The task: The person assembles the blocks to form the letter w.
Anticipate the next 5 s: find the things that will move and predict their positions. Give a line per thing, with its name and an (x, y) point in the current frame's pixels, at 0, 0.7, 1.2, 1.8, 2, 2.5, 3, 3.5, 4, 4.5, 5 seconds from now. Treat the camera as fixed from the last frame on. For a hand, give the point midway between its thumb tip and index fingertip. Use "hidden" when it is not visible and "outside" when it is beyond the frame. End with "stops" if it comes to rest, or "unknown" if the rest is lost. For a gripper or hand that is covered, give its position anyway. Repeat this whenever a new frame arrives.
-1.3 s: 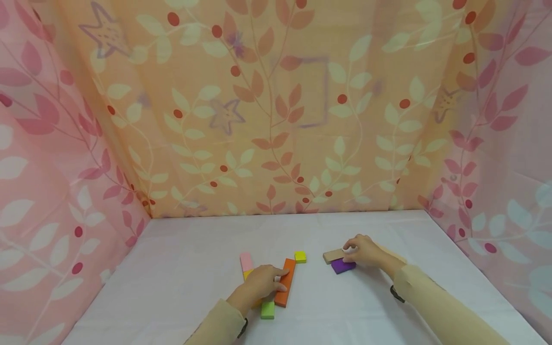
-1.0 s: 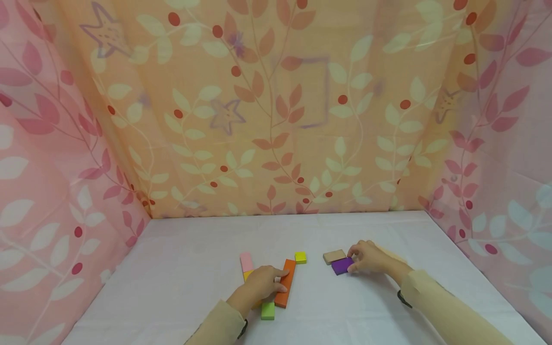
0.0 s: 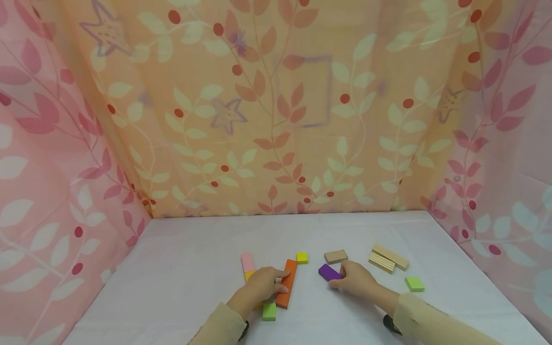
purple block: (330, 275) (328, 279) (317, 275) stops
short tan wooden block: (336, 256) (336, 256) (336, 256) (336, 256) (336, 256) (336, 256) (336, 256) (336, 258) (337, 260) (338, 279) (336, 298)
right hand: (335, 285) (328, 281) (317, 278) (314, 274) (314, 273) (314, 272) (327, 260) (341, 258) (343, 264) (344, 285) (343, 309)

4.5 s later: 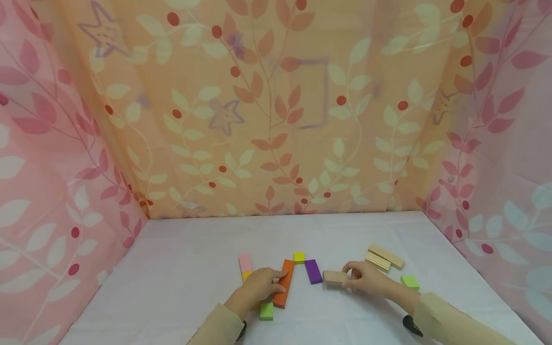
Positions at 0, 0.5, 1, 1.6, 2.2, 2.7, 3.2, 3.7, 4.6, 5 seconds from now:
short tan wooden block: (335, 278) (333, 296) (330, 298) (322, 294) stops
right hand: (341, 284) (340, 308) (332, 298) (324, 297) (320, 298) (319, 298) (319, 298) (336, 283) (348, 278) (334, 280)

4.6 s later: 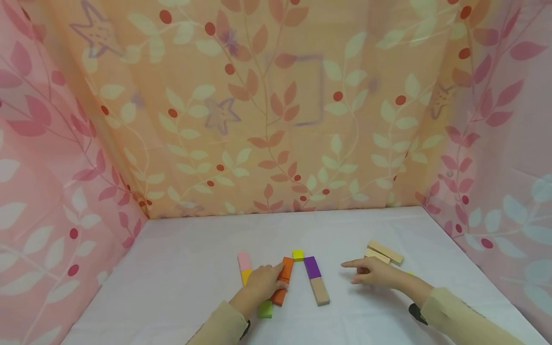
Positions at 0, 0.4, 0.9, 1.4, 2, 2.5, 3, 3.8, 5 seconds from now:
left hand: (284, 278) (280, 284) (276, 294) (278, 291) (278, 288) (279, 286) (280, 279) (318, 279) (318, 281)
right hand: (346, 276) (332, 277) (296, 283) (291, 287) (291, 287) unknown

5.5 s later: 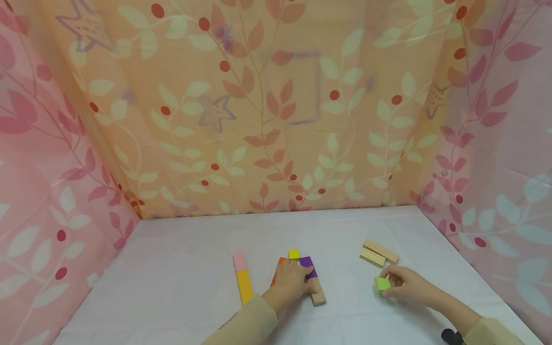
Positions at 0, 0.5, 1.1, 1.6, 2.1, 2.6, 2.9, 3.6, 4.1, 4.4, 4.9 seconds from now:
light green square block: (383, 285) (358, 294) (336, 307) stops
long plain wooden block: (380, 250) (380, 250) (380, 250) (380, 250) (380, 250) (380, 250) (380, 250) (381, 251) (383, 246) (371, 249) (357, 262)
right hand: (382, 289) (357, 300) (334, 314) (330, 312) (347, 289) (372, 259) (385, 251) (390, 257) (392, 252) (381, 253) (364, 253)

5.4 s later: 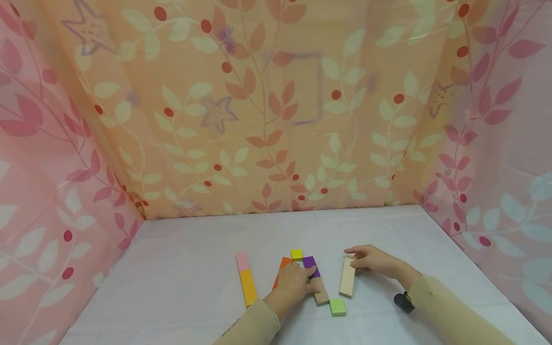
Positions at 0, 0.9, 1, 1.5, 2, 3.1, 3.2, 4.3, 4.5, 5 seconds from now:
short striped wooden block: (376, 256) (376, 256) (376, 256) (376, 256) hidden (375, 257) (375, 255) (356, 250) (353, 250) (346, 254)
right hand: (346, 261) (346, 271) (346, 272) (346, 275) (351, 267) (379, 261) (379, 259) (362, 245) (356, 245) (347, 251)

